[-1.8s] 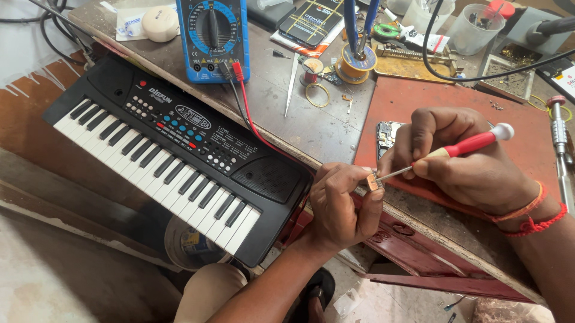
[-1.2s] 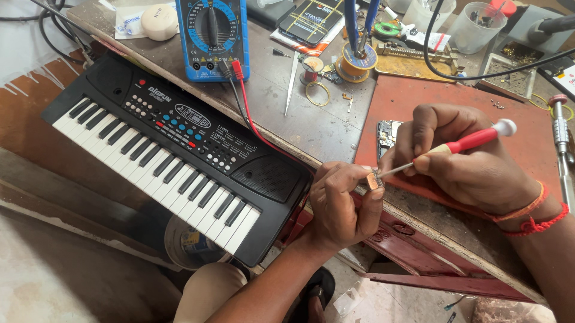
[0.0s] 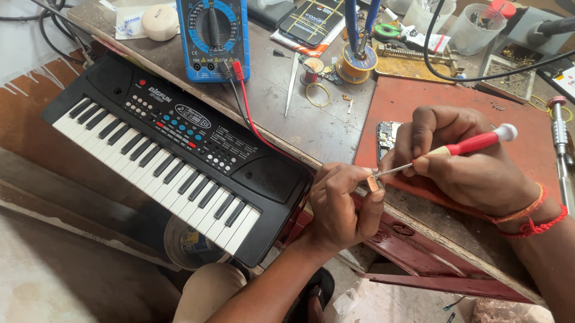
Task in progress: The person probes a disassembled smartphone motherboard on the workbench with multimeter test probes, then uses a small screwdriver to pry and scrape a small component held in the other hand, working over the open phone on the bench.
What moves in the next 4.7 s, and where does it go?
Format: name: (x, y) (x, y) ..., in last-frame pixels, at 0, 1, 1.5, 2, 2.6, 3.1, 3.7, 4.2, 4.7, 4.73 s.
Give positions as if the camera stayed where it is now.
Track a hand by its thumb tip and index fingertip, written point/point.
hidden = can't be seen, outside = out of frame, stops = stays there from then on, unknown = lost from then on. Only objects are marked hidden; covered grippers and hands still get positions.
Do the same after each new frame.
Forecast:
small copper and metal phone component: (374, 183) (375, 184) (374, 183) (372, 183) (371, 179) (366, 175) (364, 173) (362, 175) stops
left hand: (382, 190)/(363, 172) (382, 191)/(364, 173) (382, 190)/(363, 172) (379, 190)/(361, 172) (377, 186)/(361, 170) (373, 183)/(356, 165) (371, 178)/(356, 160) (370, 179)/(354, 163) stops
right hand: (422, 160)/(427, 159) (425, 163)/(429, 159) (423, 160)/(428, 159) (424, 162)/(429, 159) (421, 157)/(427, 155) (417, 154)/(421, 152) (415, 151)/(422, 149) (412, 154)/(421, 152) stops

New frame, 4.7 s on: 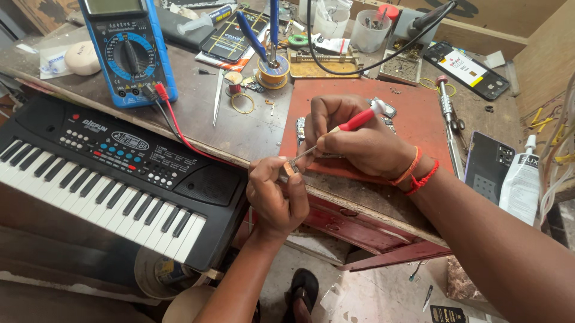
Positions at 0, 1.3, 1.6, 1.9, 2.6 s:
right hand: (320, 144)/(326, 140) (327, 139)/(332, 138) (330, 140)/(334, 138) stops

